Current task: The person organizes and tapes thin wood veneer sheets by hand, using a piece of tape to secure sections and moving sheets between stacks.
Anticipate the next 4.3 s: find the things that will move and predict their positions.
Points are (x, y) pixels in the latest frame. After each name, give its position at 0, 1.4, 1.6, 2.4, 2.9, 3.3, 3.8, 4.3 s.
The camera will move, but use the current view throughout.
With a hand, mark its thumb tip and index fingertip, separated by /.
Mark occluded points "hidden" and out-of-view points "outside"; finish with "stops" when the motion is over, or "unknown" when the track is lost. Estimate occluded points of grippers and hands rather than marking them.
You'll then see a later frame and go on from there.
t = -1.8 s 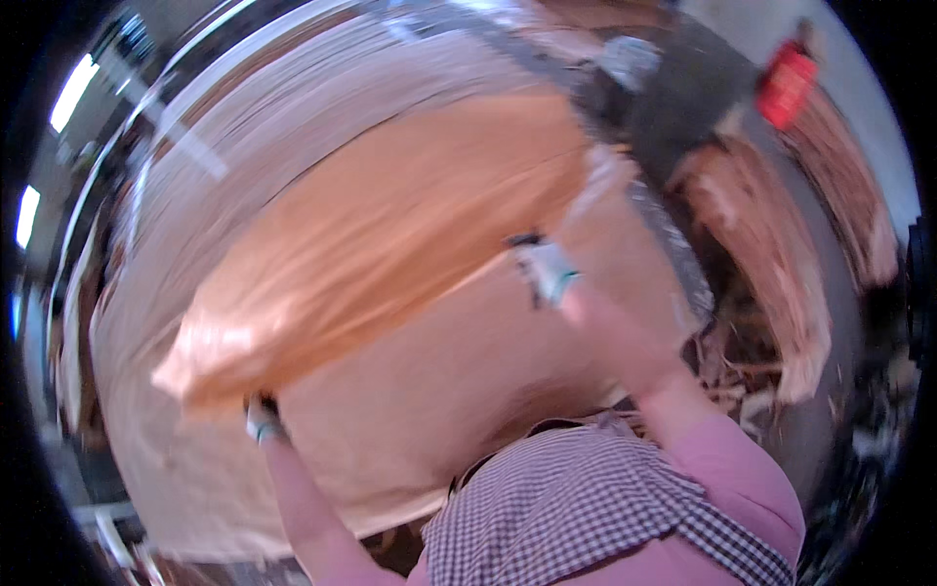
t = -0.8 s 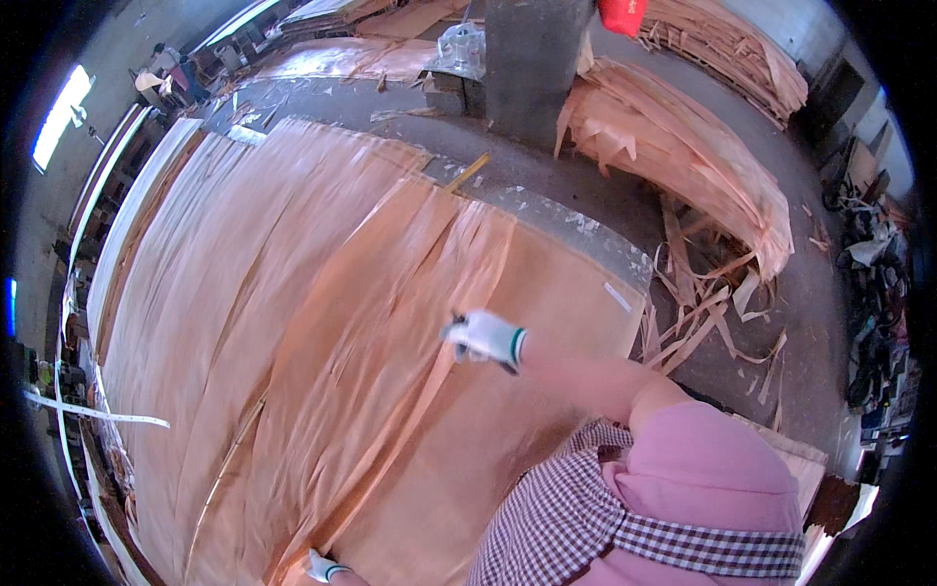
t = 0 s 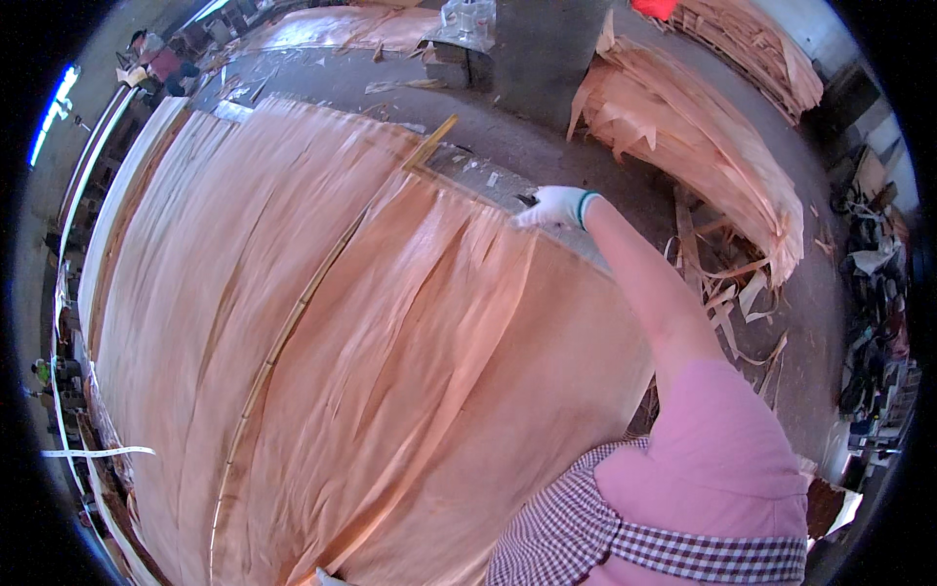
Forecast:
thin orange wood veneer sheet: (378, 363) (364, 417) (346, 462) (344, 484) (346, 494) (345, 487) (345, 479) (371, 415)
black utility knife: (530, 202) (405, 327) (394, 349) (398, 323) (395, 328) (396, 329) (397, 339) (442, 324)
left hand: (316, 565)/(321, 568) (308, 557)/(312, 553) (306, 568)/(301, 585) (323, 543)/(312, 540) (338, 563)/(315, 560) (351, 562)/(339, 554) (330, 550)/(315, 547) (324, 548)/(303, 548)
right hand: (514, 227)/(534, 225) (405, 340)/(415, 322) (395, 372)/(408, 347) (398, 355)/(414, 335) (396, 356)/(411, 340) (397, 357)/(412, 341) (396, 364)/(412, 344) (444, 330)/(448, 315)

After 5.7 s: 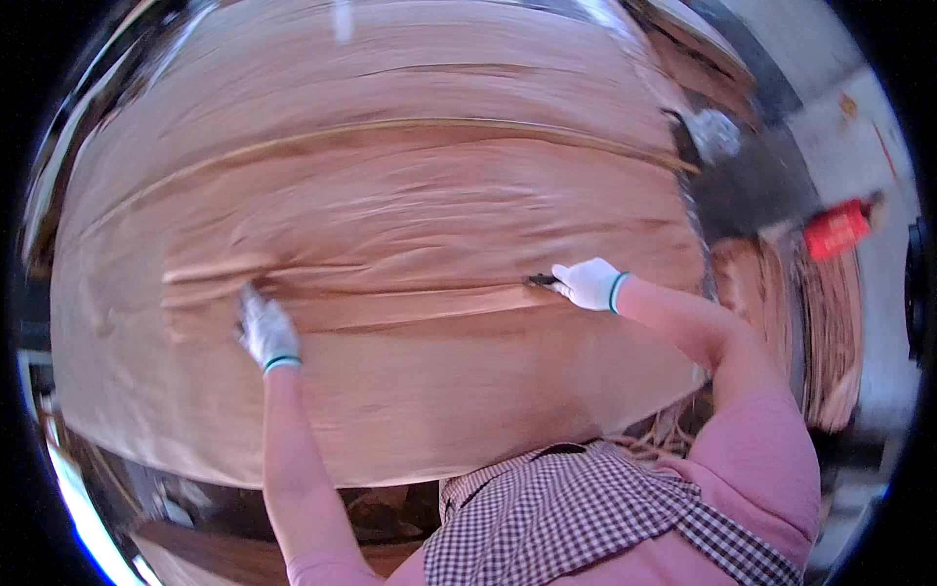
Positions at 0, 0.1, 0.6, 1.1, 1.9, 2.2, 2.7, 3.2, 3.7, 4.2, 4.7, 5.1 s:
black utility knife: (545, 280) (555, 281) (647, 273) (668, 219) (278, 272) (449, 235) (553, 230) (722, 252) (644, 303) (743, 338) (776, 90) (592, 140)
long curled veneer offcut: hidden hidden hidden hidden hidden hidden hidden (579, 280) (583, 297) (536, 294) (420, 202) (371, 188)
left hand: (269, 307)/(245, 288) (298, 291)/(270, 268) (494, 301)/(477, 263) (496, 296)/(474, 260) (354, 298)/(334, 278) (344, 304)/(329, 278) (538, 265)/(521, 233) (526, 268)/(512, 236) (528, 264)/(512, 234) (428, 334)/(411, 289) (235, 274)/(238, 262) (252, 176)/(255, 176)
right hand: (547, 289)/(556, 282) (565, 290)/(569, 285) (661, 283)/(657, 277) (669, 223)/(671, 221) (291, 270)/(296, 263) (461, 238)/(467, 232) (568, 240)/(565, 239) (716, 254)/(718, 251) (653, 304)/(652, 295) (718, 341)/(717, 323) (749, 102)/(734, 100) (590, 147)/(589, 146)

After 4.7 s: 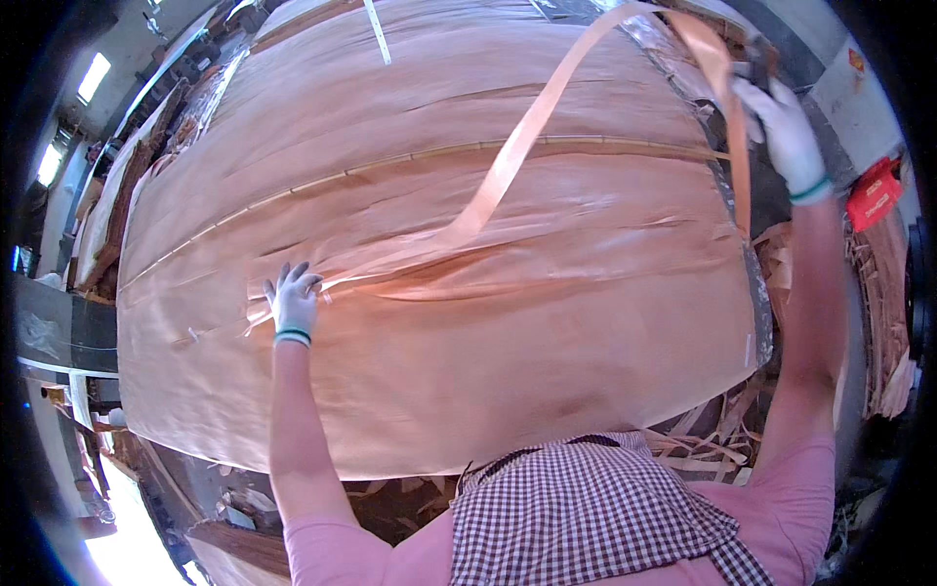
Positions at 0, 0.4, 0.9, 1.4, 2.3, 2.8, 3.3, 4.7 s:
black utility knife: (761, 66) (620, 145) (592, 253) (581, 251) outside (418, 53) (577, 307) (420, 342)
long curled veneer offcut: (476, 217) (431, 228) (492, 208) (539, 163) (497, 155) stops
white paper tape strip: (378, 32) (378, 32) (378, 32) (378, 32) (378, 32) outside (457, 207) (400, 325)
left hand: (316, 290)/(318, 280) (324, 206)/(326, 205) (450, 197)/(464, 156) (462, 132)/(474, 100) (457, 222)/(463, 206) (350, 190)/(352, 169) (390, 119)/(407, 123) (391, 301)/(380, 281)
right hand: (739, 85)/(729, 86) (618, 152)/(619, 151) (595, 262)/(589, 262) (587, 263)/(581, 265) outside/(387, 1) (389, 63)/(389, 67) (534, 312)/(499, 297) (411, 349)/(417, 352)

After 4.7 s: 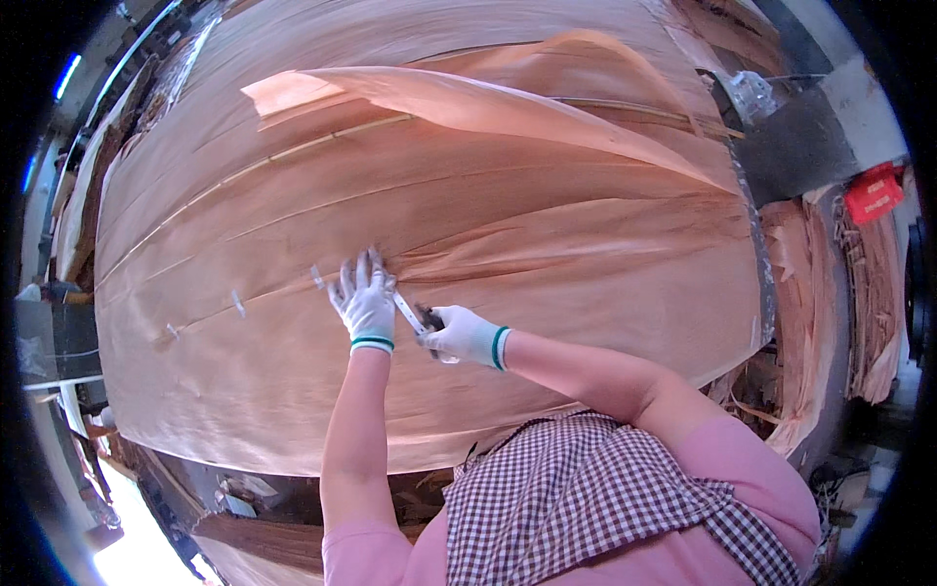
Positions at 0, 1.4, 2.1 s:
black utility knife: (430, 325) (605, 297) (720, 304)
white paper tape strip: (403, 305) (573, 256) (707, 284)
left hand: (391, 278)/(377, 255) (541, 266)/(539, 230) (568, 287)/(566, 255)
right hand: (421, 333)/(428, 336) (586, 277)/(581, 288) (716, 290)/(708, 298)

